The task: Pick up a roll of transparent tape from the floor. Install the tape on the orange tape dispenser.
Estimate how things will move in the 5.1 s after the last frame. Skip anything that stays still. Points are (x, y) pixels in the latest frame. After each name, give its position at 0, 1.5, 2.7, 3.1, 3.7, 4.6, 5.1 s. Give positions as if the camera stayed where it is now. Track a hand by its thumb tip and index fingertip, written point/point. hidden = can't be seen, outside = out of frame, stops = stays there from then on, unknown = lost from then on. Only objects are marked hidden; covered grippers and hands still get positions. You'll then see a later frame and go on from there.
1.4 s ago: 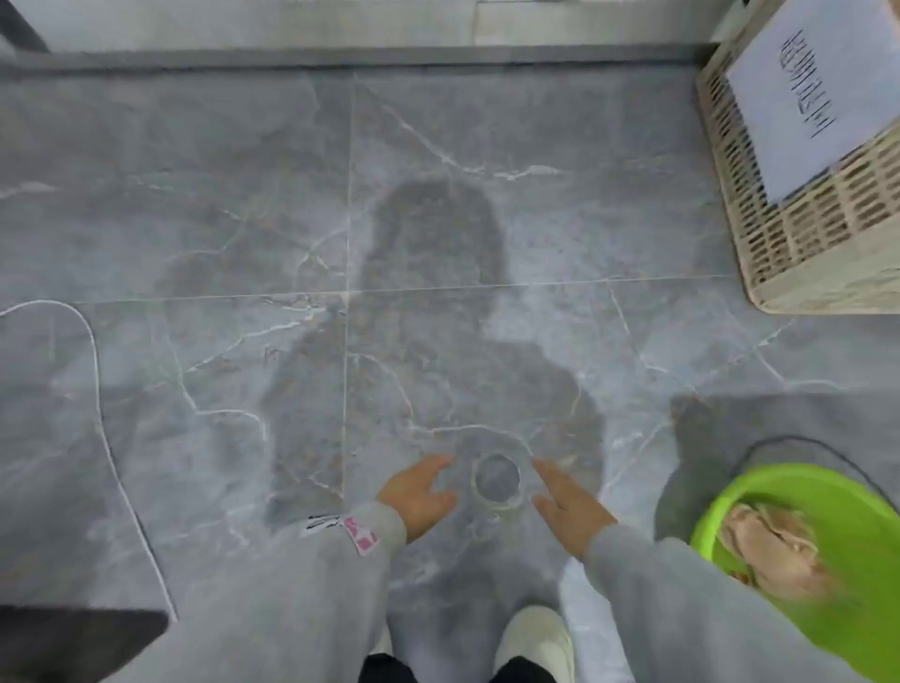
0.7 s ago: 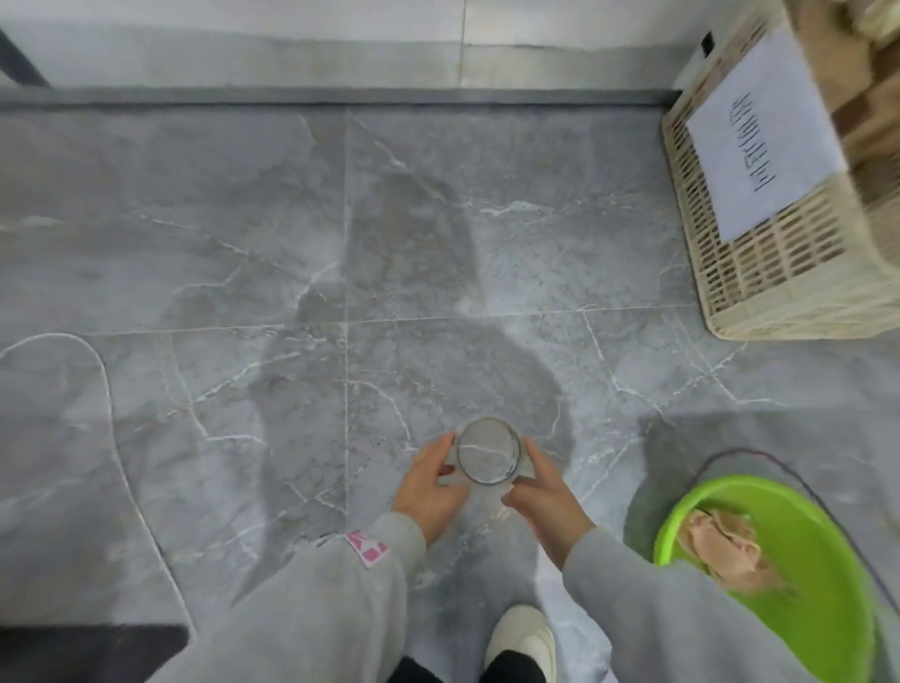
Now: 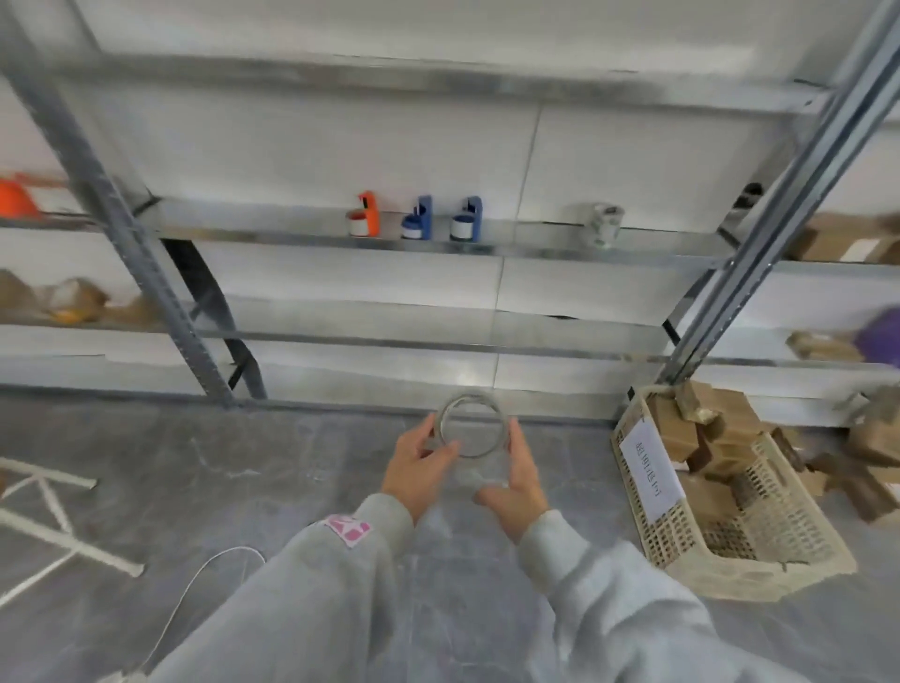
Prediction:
narrow transparent tape roll: (471, 425) (359, 191) (363, 196) (360, 192) (353, 194) (356, 194) (344, 187)
used tape roll with green-patterned core: (359, 223) (359, 223) (358, 214) (351, 211) (351, 210) (296, 206) (289, 194)
left hand: (463, 447)/(459, 415) (346, 197)/(349, 181) (349, 207)/(352, 216) (341, 213)/(342, 209) (339, 210)/(343, 208) (286, 212)/(291, 210) (330, 160)/(330, 173)
right hand: (472, 499)/(507, 417) (368, 201)/(373, 184) (374, 194)/(379, 196) (370, 190)/(376, 190) (361, 194)/(368, 194) (367, 192)/(372, 191) (355, 182)/(361, 181)

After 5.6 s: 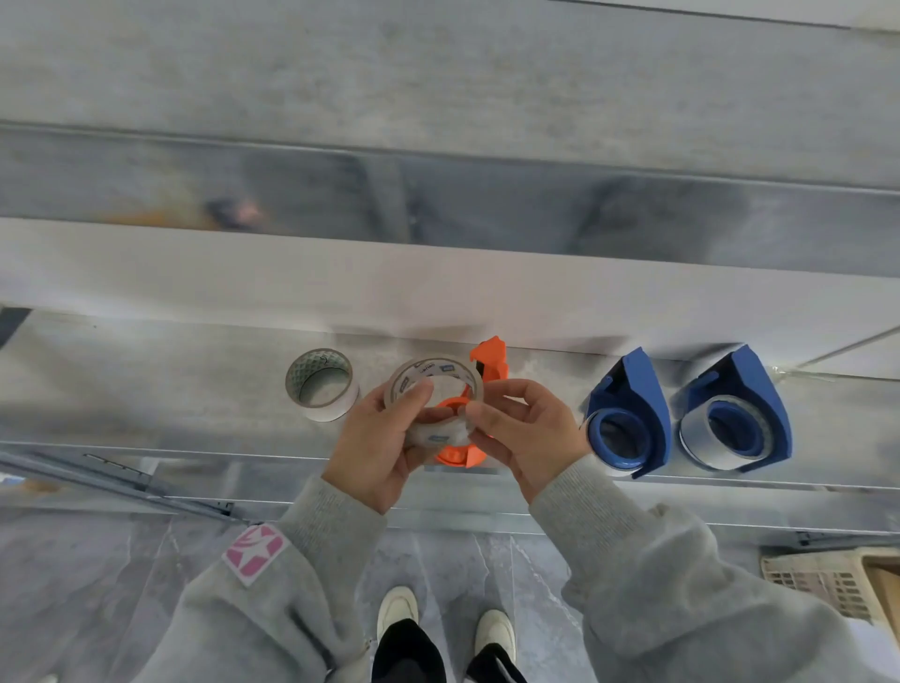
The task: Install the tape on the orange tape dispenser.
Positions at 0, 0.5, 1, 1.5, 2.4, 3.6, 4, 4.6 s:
narrow transparent tape roll: (435, 401) (427, 411) (409, 433) (414, 437) (425, 436) (415, 437) (420, 443) (432, 428)
left hand: (433, 380)/(440, 379) (405, 367)/(416, 374) (423, 442)/(410, 430) (418, 447)/(408, 439) (394, 419)/(398, 424) (385, 416)/(386, 405) (400, 430)/(406, 422) (398, 393)/(456, 440)
right hand: (465, 408)/(480, 391) (466, 417)/(469, 415) (496, 387)/(505, 391) (499, 387)/(508, 387) (481, 384)/(494, 373) (495, 408)/(478, 377) (478, 369)/(480, 371) (461, 342)/(462, 345)

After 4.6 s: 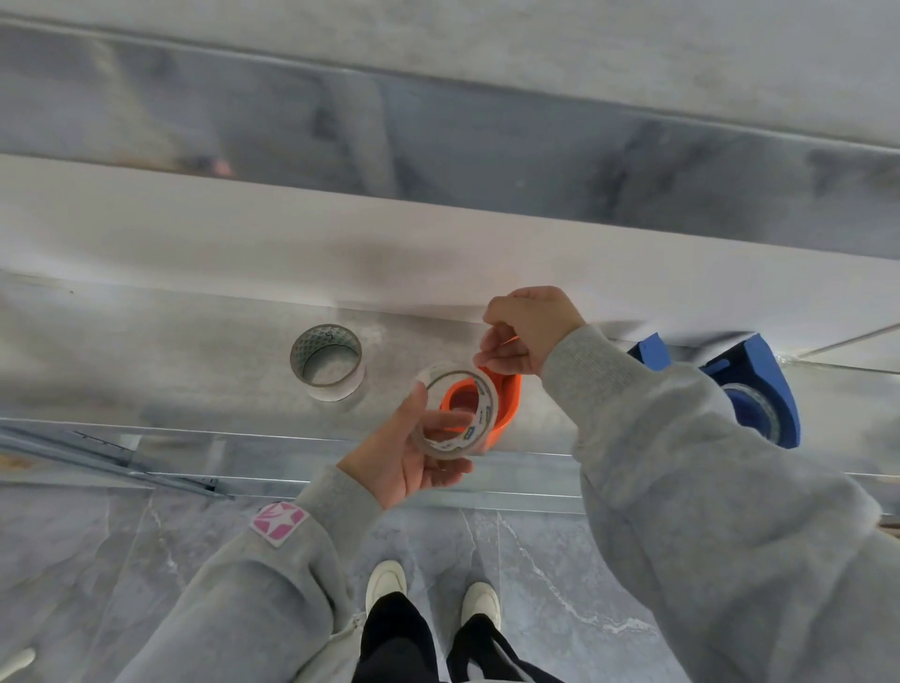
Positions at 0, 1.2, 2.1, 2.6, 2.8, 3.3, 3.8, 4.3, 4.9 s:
narrow transparent tape roll: (454, 413) (499, 414) (493, 443) (509, 474) (526, 476) (513, 480) (517, 497) (529, 522) (502, 537)
orange tape dispenser: (492, 399) (501, 395) (500, 420) (514, 432) (524, 429) (536, 438) (554, 458) (573, 491) (557, 506)
left hand: (419, 375)/(476, 424) (525, 421)/(469, 425) (513, 436)/(495, 433) (547, 480)/(521, 463) (553, 505)/(518, 503) (539, 527)/(531, 523) (542, 542)/(553, 542) (587, 599)/(552, 591) (568, 626)/(500, 606)
right hand: (486, 323)/(489, 326) (509, 355)/(510, 354) (543, 379)/(551, 384) (546, 374)/(554, 374) (549, 372)/(557, 374) (567, 366)/(571, 371) (587, 366)/(595, 373) (616, 343)/(613, 350) (622, 345)/(629, 347)

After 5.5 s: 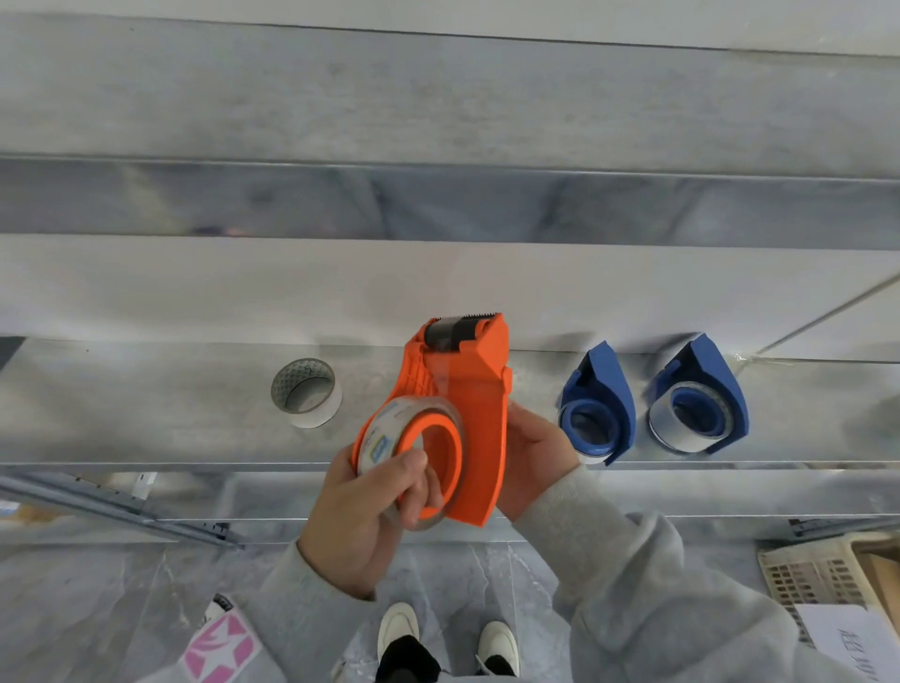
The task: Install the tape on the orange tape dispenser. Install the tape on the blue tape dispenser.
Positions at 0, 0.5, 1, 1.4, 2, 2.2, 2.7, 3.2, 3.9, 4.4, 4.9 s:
narrow transparent tape roll: (408, 458) (423, 437) (442, 439) (449, 422) (435, 424) stops
orange tape dispenser: (447, 420) (444, 404) (460, 411) (464, 399) (451, 399) stops
blue tape dispenser: (599, 406) (599, 406) (599, 406) (599, 406) (599, 406) (599, 406) (604, 398) (621, 396) (610, 406) stops
used whitish tape roll: (588, 432) (588, 432) (588, 432) (588, 432) (588, 432) (588, 432) (587, 428) (596, 429) (383, 342) (315, 382) (314, 380)
left hand: (439, 469)/(413, 501) (437, 428)/(434, 460) (446, 416)/(443, 429) (437, 402)/(433, 426) (433, 412)/(400, 412) (435, 399)/(417, 378) (587, 442)/(569, 381) (615, 455)/(584, 391) (424, 356)/(358, 324) (342, 377)/(295, 370) (484, 332)/(443, 296)
right hand: (482, 402)/(458, 400) (478, 422)/(451, 414) (481, 440)/(480, 419) (478, 414)/(477, 396) (457, 406)/(493, 392) (484, 401)/(499, 394) (608, 414)/(615, 387) (613, 421)/(617, 371) (610, 412)/(617, 373) (601, 413)/(614, 372) (660, 392)/(659, 377)

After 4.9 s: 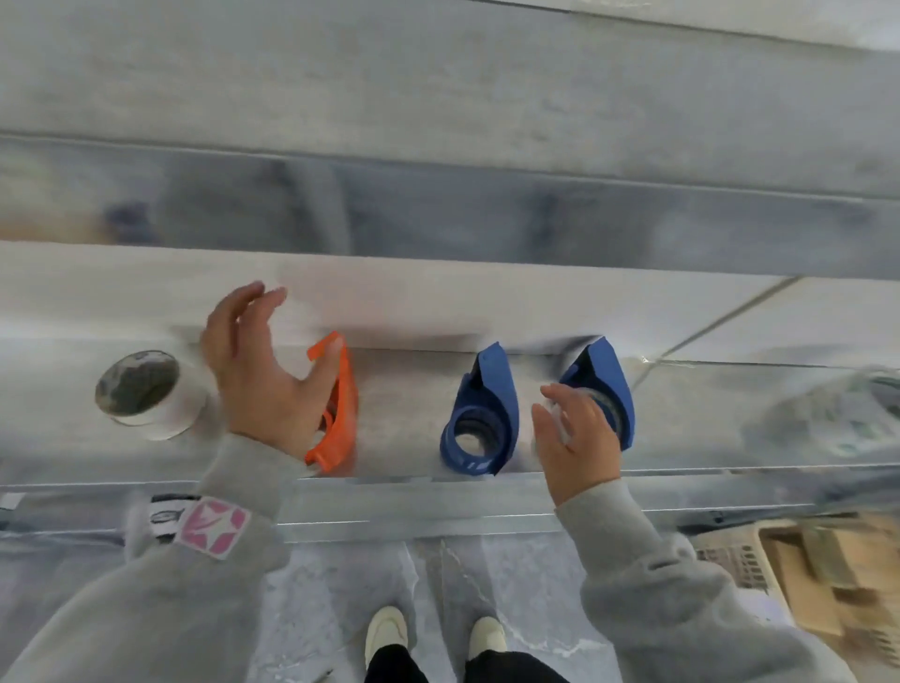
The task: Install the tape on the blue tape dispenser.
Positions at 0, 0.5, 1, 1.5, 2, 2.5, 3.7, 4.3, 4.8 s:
blue tape dispenser: (484, 414) (491, 412) (485, 412) (504, 404) stops
wide transparent tape roll with green label: (875, 404) outside outside (668, 434) (608, 429) (588, 452) (561, 544) (494, 466) (523, 442)
left hand: (333, 339)/(279, 296) (498, 412)/(455, 391) (466, 410)/(426, 399) (555, 389)/(547, 375) (529, 453)/(507, 395) (490, 418)/(500, 417) (386, 379)/(402, 376) (406, 349)/(412, 365) (421, 367)/(436, 358)
right hand: (537, 405)/(541, 387) (851, 415)/(898, 400) (888, 412)/(873, 407) (608, 473)/(597, 465) (550, 476)/(541, 458) (553, 489)/(539, 465) (487, 602)/(501, 537) (431, 535)/(452, 516) (482, 510)/(494, 489)

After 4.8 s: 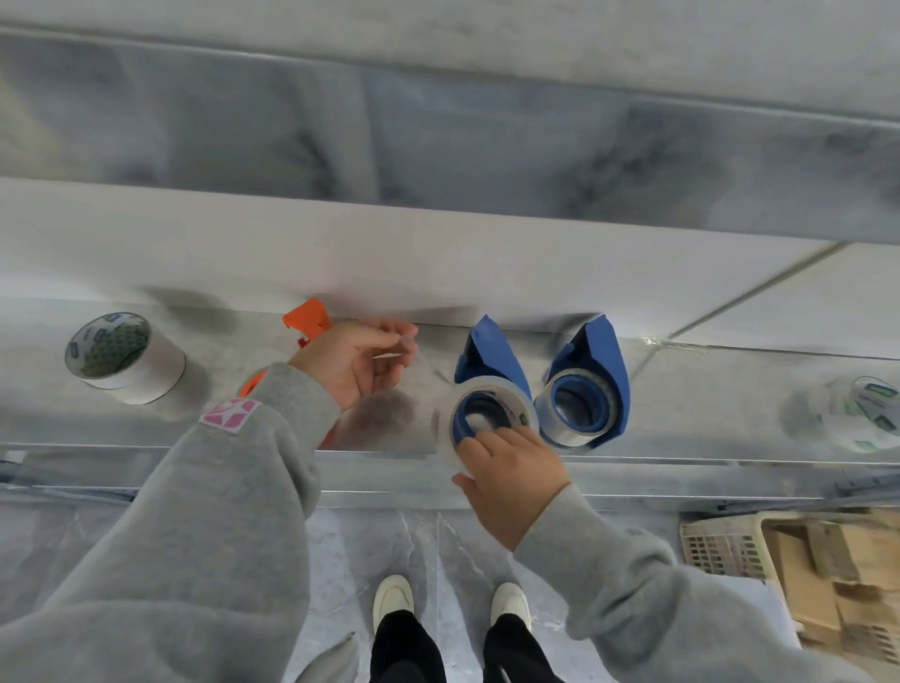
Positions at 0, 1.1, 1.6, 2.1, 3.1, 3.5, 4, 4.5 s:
blue tape dispenser: (489, 383) (505, 376) (500, 374) (496, 371) (447, 461) (450, 496) (465, 528) (474, 528)
wide transparent tape roll with green label: (487, 425) (502, 406) (497, 402) (492, 401) (479, 483) (486, 514) (494, 547) (505, 548)
left hand: (399, 340)/(415, 331) (452, 340)/(460, 306) (449, 341)/(460, 312) (441, 348)/(451, 323) (440, 363)/(452, 362) (478, 393)/(483, 387) (485, 427)/(478, 417) (461, 407)/(457, 406)
right hand: (457, 491)/(470, 470) (500, 458)/(504, 448) (499, 456)/(506, 435) (457, 432)/(498, 339) (489, 505)/(468, 426) (506, 540)/(467, 442) (501, 558)/(473, 460) (534, 579)/(482, 464)

